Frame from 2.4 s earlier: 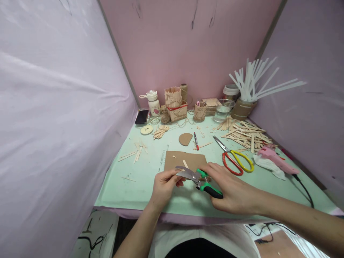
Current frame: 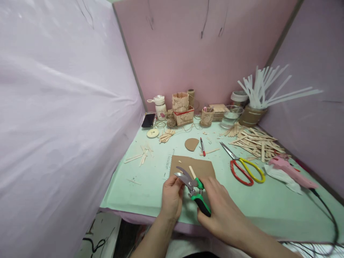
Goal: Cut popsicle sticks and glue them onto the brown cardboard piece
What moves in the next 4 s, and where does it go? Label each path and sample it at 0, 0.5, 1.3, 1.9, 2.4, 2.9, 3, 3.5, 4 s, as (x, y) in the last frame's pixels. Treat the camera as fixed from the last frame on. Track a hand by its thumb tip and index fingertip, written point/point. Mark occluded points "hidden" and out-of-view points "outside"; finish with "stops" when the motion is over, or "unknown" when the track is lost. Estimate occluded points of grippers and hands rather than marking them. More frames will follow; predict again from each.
right hand: (202, 208)/(194, 186) (205, 209)/(195, 190) (205, 212)/(196, 192) (206, 213)/(196, 191) (206, 214)/(195, 192) (207, 213)/(195, 190) (207, 214)/(194, 191) (207, 214)/(195, 195) (210, 213)/(199, 202)

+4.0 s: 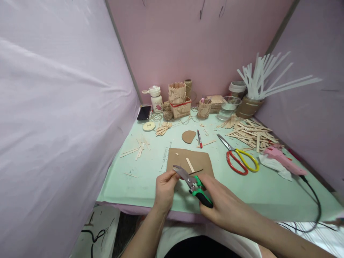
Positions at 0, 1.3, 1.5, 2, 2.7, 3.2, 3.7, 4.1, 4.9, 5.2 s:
green-handled pruning shears: (194, 186) (217, 152) (221, 149) stops
short popsicle stick piece: hidden (182, 173) (192, 176) (194, 168) (191, 168) (189, 169) (190, 168) (195, 170) (196, 177) (197, 180)
short popsicle stick piece: hidden (182, 174) (191, 178) (193, 172) (191, 168) (189, 169) (190, 168) (195, 171) (196, 178) (197, 181)
left hand: (180, 173)/(183, 175) (184, 167)/(184, 171) (196, 177)/(194, 183) (192, 170)/(193, 172) (190, 168)/(190, 164) (191, 167)/(187, 159) (193, 167)/(188, 161) (195, 167)/(195, 162) (199, 168)/(203, 170) (200, 172)/(205, 177)
right hand: (206, 202)/(196, 192) (207, 156)/(206, 145) (194, 179)/(188, 170) (197, 167)/(196, 170) (196, 168)/(195, 169) (192, 173)/(191, 173) (191, 174)/(191, 174) (195, 176)/(194, 175) (196, 180)/(193, 164) (197, 188)/(196, 171)

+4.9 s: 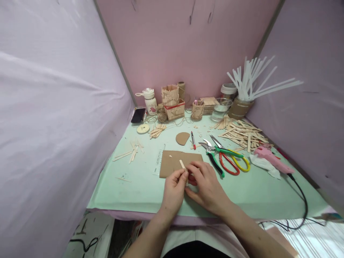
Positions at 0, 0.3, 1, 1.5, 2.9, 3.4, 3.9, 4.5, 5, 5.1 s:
short popsicle stick piece: (188, 180) (189, 183) (193, 194) (193, 187) (189, 164) (187, 166) stops
short popsicle stick piece: (187, 181) (188, 183) (192, 192) (188, 187) hidden hidden hidden hidden hidden hidden
left hand: (190, 171)/(194, 173) (191, 175)/(197, 179) (195, 189)/(194, 189) (192, 184)/(192, 184) (183, 177)/(181, 161) (181, 174)/(182, 158) (181, 175)/(181, 158) (187, 175)/(191, 169) stops
right hand: (188, 182)/(185, 167) (189, 191)/(187, 174) (193, 207)/(187, 179) (193, 201)/(190, 176) (191, 172)/(187, 157) (187, 175)/(184, 161) (188, 174)/(184, 162) stops

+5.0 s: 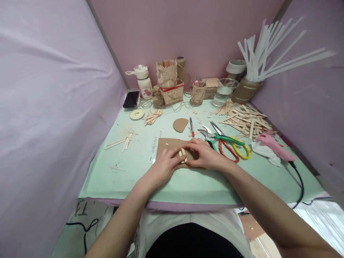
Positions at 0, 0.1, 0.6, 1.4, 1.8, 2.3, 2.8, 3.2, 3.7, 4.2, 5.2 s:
short popsicle stick piece: hidden hidden hidden (164, 156) (164, 155) (182, 159) (198, 126) (197, 129) (183, 128) stops
left hand: (183, 164)/(188, 157) (183, 164)/(188, 157) (176, 160)/(179, 145) (166, 152)/(167, 145) (168, 151)/(167, 147) (187, 149)/(182, 145) (183, 130)/(173, 119) (179, 132)/(178, 116) (177, 136)/(178, 117) (176, 137)/(175, 123) (181, 163)/(181, 147)
right hand: (187, 161)/(181, 150) (186, 162)/(181, 150) (187, 162)/(181, 150) (187, 163)/(182, 150) (186, 162)/(181, 146) (183, 163)/(171, 148) (200, 132)/(196, 117) (199, 134)/(195, 119) (185, 132)/(179, 117) (185, 133)/(180, 119) (184, 165)/(180, 148)

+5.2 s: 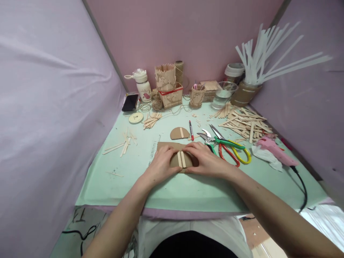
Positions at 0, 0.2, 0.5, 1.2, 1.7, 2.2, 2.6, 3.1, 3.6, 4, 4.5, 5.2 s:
long popsicle stick: (113, 149) (113, 149) (113, 149) (113, 149) (113, 149) (113, 149) (115, 149) (117, 148) (166, 165) (185, 186) (184, 178) (166, 170)
left hand: (181, 168)/(181, 152) (181, 168)/(181, 152) (181, 168)/(181, 152) (182, 168)/(182, 151) (181, 168)/(182, 152) (183, 173)/(180, 152) (109, 144)/(112, 141) (110, 153)/(114, 152) (147, 163)/(156, 164) (176, 183)/(182, 181) (184, 186)/(184, 179) (166, 170)/(167, 168)
right hand: (183, 170)/(179, 153) (183, 169)/(180, 152) (184, 168)/(180, 153) (184, 167)/(180, 154) (184, 167)/(180, 153) (185, 168)/(179, 153) (191, 154)/(188, 145) (193, 153)/(189, 148) (185, 171)/(182, 165) (186, 187)/(190, 192) (183, 191)/(191, 201) (183, 167)/(180, 149)

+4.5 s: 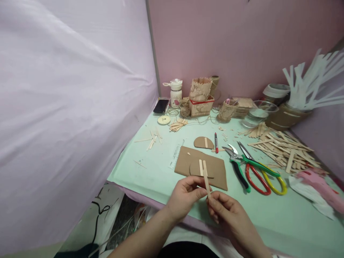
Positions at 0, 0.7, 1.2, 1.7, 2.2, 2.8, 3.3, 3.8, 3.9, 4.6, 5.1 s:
short popsicle stick piece: (205, 166) (206, 167) (206, 167) (209, 168) (202, 176) (200, 173) (203, 172) (205, 172) (205, 172) (202, 173) (203, 175)
long popsicle stick: (207, 183) (189, 171) (189, 171) (195, 169) (198, 170) (197, 166) stops
left hand: (210, 190)/(208, 184) (191, 170)/(191, 170) (191, 170)/(191, 170) (197, 169)/(198, 169) (200, 170)/(202, 170) (200, 165)/(198, 165) (203, 169)/(201, 167) (205, 170)/(205, 168) (205, 170)/(204, 167) (207, 173)/(201, 172) (207, 173)/(202, 173)
right hand: (207, 195)/(211, 209) (205, 174)/(204, 156) (205, 174)/(204, 157) (205, 177)/(208, 157) (202, 190)/(202, 162) (209, 181)/(208, 164) (205, 176)/(205, 186) (205, 177)/(209, 190) (205, 178)/(208, 190) (203, 180)/(202, 189) (205, 180)/(203, 190)

